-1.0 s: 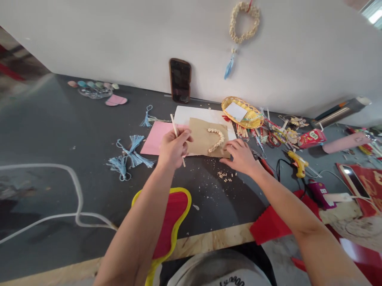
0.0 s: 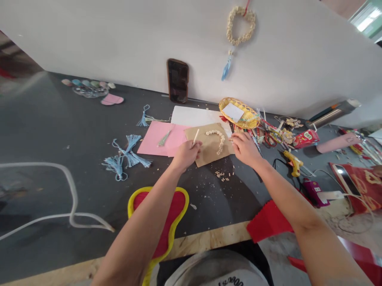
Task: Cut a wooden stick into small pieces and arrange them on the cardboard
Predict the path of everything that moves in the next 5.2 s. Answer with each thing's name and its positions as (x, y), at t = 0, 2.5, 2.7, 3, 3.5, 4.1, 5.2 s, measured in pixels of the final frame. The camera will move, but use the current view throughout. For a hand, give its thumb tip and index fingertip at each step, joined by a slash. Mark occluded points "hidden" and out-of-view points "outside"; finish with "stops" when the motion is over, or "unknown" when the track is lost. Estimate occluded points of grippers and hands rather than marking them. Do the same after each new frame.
right hand: (233, 144)/(228, 143) (222, 135)/(222, 137) (237, 139)/(236, 141) (238, 145)/(234, 145) (242, 154)/(237, 154) (261, 157)/(255, 153) (256, 122)/(255, 113)

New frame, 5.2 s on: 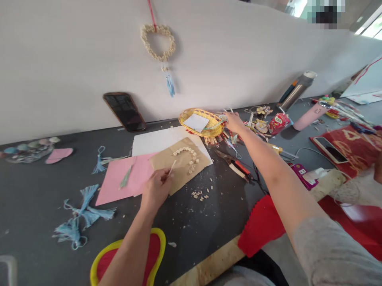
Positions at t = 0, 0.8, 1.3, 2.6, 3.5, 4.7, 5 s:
thin wooden stick: (166, 178) (166, 182) (170, 195) stops
spool of red thread: hidden (246, 91) hidden (268, 277) hidden hidden hidden
left hand: (172, 174)/(172, 171) (178, 173)/(175, 164) (243, 173)/(242, 169) (226, 190)/(224, 191) (192, 191)/(193, 185) (194, 188)/(200, 183) (193, 186)/(198, 182)
right hand: (227, 123)/(223, 114) (245, 88)/(248, 82) unknown

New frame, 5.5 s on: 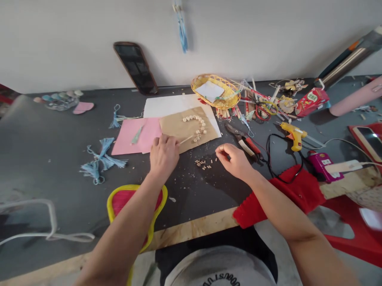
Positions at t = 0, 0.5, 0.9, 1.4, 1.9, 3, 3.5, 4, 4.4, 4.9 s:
thin wooden stick: (177, 145) (195, 162) (179, 151) (154, 153) (146, 154) stops
left hand: (177, 143)/(177, 144) (199, 157)/(207, 149) (189, 149)/(189, 143) (174, 143)/(170, 138) (171, 143)/(169, 136) (170, 143)/(170, 136) (170, 143)/(171, 138) stops
right hand: (219, 154)/(218, 155) (216, 155)/(215, 155) (220, 154)/(215, 154) (221, 137)/(215, 135) (209, 124)/(209, 125) (206, 125)/(208, 128) stops

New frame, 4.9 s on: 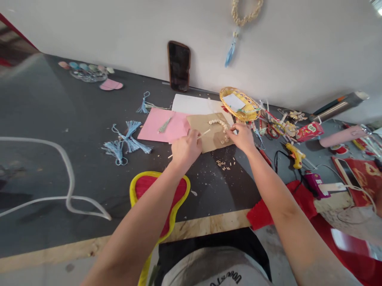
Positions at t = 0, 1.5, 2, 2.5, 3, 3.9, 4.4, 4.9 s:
right hand: (228, 131)/(229, 133) (228, 137)/(223, 137) (228, 141)/(227, 141) (224, 136)/(223, 136) (226, 137)/(221, 138) (227, 134)/(226, 134) (228, 134)/(225, 135) (235, 133)/(232, 133)

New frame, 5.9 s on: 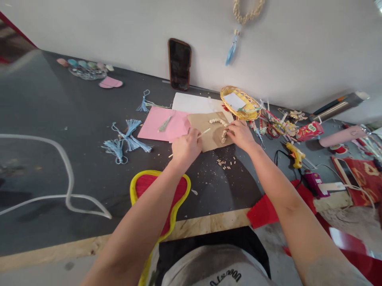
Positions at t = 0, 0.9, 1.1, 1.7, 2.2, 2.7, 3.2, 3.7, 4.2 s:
thin wooden stick: (190, 143) (190, 143) (190, 143) (190, 143) (190, 143) (190, 143) (190, 142) (181, 137) (234, 172)
left hand: (198, 138)/(198, 135) (198, 138)/(198, 135) (198, 138)/(197, 135) (198, 138)/(197, 135) (198, 138)/(198, 136) (198, 138)/(198, 136) (199, 138)/(198, 135) (191, 132)/(189, 129) (247, 164)/(246, 169)
right hand: (228, 132)/(224, 131) (231, 133)/(231, 133) (229, 133)/(230, 133) (229, 130)/(228, 129) (228, 131)/(227, 130) (228, 130)/(225, 128) (238, 136)/(235, 134) (251, 162)/(246, 161) (259, 151)/(254, 148)

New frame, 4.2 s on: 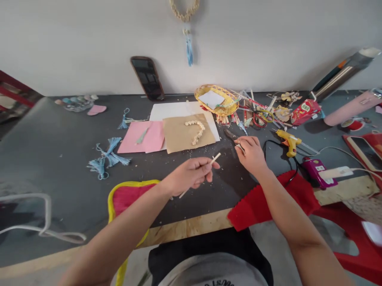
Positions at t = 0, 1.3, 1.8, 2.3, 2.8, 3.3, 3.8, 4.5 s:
thin wooden stick: (200, 175) (183, 142) (187, 136) (190, 135) (189, 135) (189, 135) (177, 141) (170, 155)
left hand: (212, 164)/(217, 169) (192, 138)/(192, 141) (196, 131)/(198, 134) (195, 132)/(198, 136) (195, 132)/(198, 136) (196, 132)/(198, 136) (192, 136)/(191, 139) (185, 150)/(185, 152)
right hand: (238, 147)/(233, 144) (227, 155)/(223, 152) (227, 154)/(220, 152) (215, 137)/(207, 132) (214, 138)/(207, 134) (214, 140)/(205, 135) (215, 141)/(205, 139) (214, 135)/(206, 130)

